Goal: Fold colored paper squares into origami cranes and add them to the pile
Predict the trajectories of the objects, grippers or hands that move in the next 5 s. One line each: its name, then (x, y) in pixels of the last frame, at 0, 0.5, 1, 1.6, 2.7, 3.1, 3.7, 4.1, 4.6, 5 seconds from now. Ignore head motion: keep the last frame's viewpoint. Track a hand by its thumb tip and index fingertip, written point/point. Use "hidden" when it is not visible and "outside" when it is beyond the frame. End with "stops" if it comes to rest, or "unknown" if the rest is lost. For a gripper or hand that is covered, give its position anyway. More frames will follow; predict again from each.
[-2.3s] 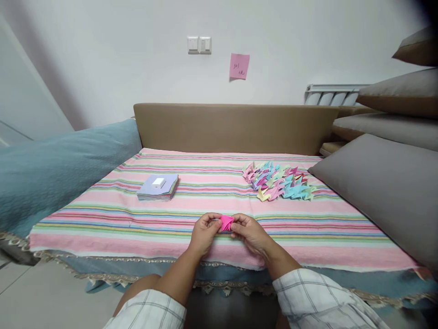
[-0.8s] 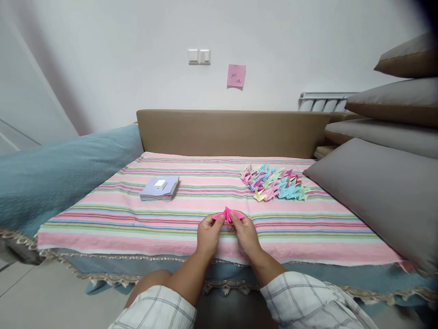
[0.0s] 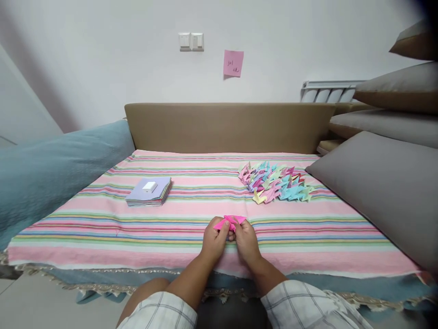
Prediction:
bright pink origami crane: (231, 223) (226, 219) (222, 219) (225, 220) (224, 217) (224, 217) (222, 217) (223, 215) stops
left hand: (229, 220)/(229, 230) (225, 212)/(226, 223) (216, 209)/(225, 219) (222, 212)/(227, 221) (219, 208)/(227, 217) (219, 210)/(219, 217) (217, 209)/(223, 217) (221, 212)/(219, 213) (214, 209)/(211, 215) (212, 209)/(209, 216)
right hand: (231, 217)/(227, 222) (227, 213)/(226, 222) (229, 211)/(227, 222) (226, 213)/(225, 221) (230, 209)/(231, 223) (230, 211)/(230, 222) (231, 211)/(229, 219) (230, 212)/(229, 213) (228, 215)/(231, 211) (234, 211)/(237, 208)

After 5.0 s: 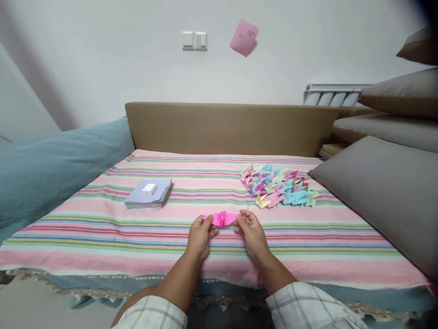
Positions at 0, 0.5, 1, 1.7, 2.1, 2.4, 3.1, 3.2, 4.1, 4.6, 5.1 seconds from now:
bright pink origami crane: (223, 219) (227, 219) (223, 231) (223, 230) (224, 229) (227, 223) (337, 187) (342, 191) (321, 191) (315, 194) (317, 200)
left hand: (215, 214)/(211, 220) (224, 223)/(218, 218) (220, 228)/(221, 229) (220, 227)/(220, 232) (219, 224)/(221, 229) (217, 221)/(217, 220) (218, 224)/(217, 223) (217, 225)/(216, 224) stops
right hand: (238, 216)/(240, 213) (232, 222)/(231, 222) (227, 229)/(226, 229) (227, 229)/(226, 230) (229, 227)/(227, 225) (233, 222)/(231, 220) (340, 190)/(336, 189) (345, 193)/(341, 192) (326, 193)/(324, 192) (321, 197)/(315, 195) (331, 200)/(330, 196)

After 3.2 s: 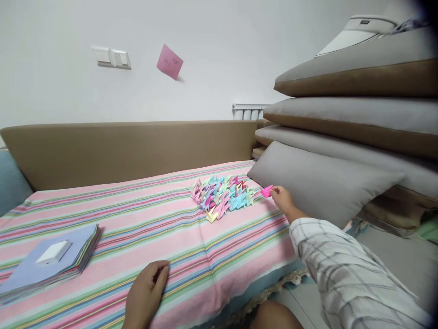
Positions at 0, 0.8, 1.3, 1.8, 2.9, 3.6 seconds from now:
bright pink origami crane: (266, 192) (256, 194) (253, 197) (254, 203) stops
lavender paper square: (51, 257) (51, 257) (51, 257) (51, 257) (51, 257) (65, 259)
left hand: (168, 268)/(168, 265) (168, 269)/(169, 268) (168, 269)/(169, 268) (169, 269)/(170, 268) (46, 271)/(50, 270) (68, 276)/(70, 268)
right hand: (271, 191)/(269, 191) (261, 193)/(260, 192) (259, 197)/(255, 197) (265, 198)/(265, 195) (180, 281)/(177, 285) (180, 283)/(177, 286)

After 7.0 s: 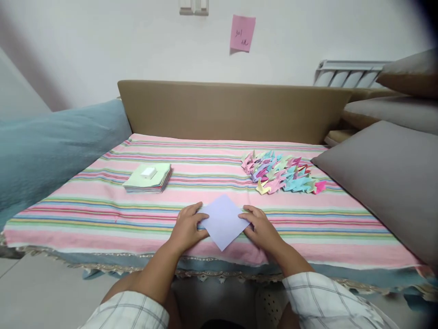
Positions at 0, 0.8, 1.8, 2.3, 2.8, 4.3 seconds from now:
lavender paper square: (223, 222) (223, 213) stops
left hand: (208, 230)/(208, 216) (205, 221)/(201, 222) (214, 220)/(215, 213) (234, 245)/(230, 217) (235, 244)/(230, 217) (234, 243)/(234, 220)
right hand: (246, 227)/(238, 217) (244, 222)/(242, 220) (243, 216)/(250, 222) (243, 216)/(249, 222) (255, 212)/(251, 215) (248, 216)/(249, 216)

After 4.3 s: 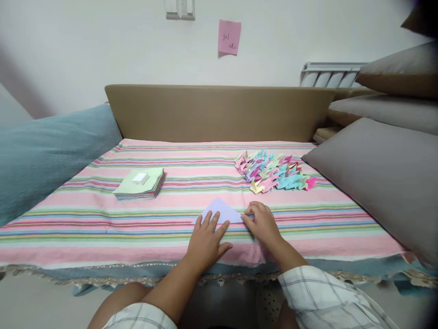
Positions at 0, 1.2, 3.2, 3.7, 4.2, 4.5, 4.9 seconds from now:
left hand: (230, 245)/(229, 222) (191, 240)/(191, 225) unknown
right hand: (243, 217)/(244, 217) (232, 228)/(223, 223) (229, 228)/(220, 221) (229, 227)/(220, 221) (228, 227)/(220, 221) (227, 227)/(222, 220) (237, 217)/(234, 214)

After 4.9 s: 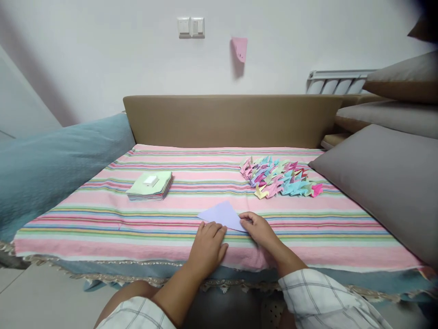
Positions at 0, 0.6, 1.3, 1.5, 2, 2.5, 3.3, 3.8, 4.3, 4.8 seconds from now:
left hand: (225, 245)/(229, 229) (218, 233)/(223, 231) (220, 229)/(215, 233) (218, 226)/(213, 232) (217, 227)/(219, 217) (217, 228)/(219, 217) (217, 227)/(219, 217) (217, 227)/(219, 217) (217, 228)/(219, 217) (216, 227)/(214, 212)
right hand: (241, 220)/(239, 218) (233, 245)/(234, 233) (234, 224)/(234, 226) (231, 221)/(235, 225) (229, 221)/(236, 225) (230, 221)/(236, 225) (239, 224)/(238, 217) (242, 225)/(232, 224) (238, 230)/(226, 229) (244, 225)/(235, 227)

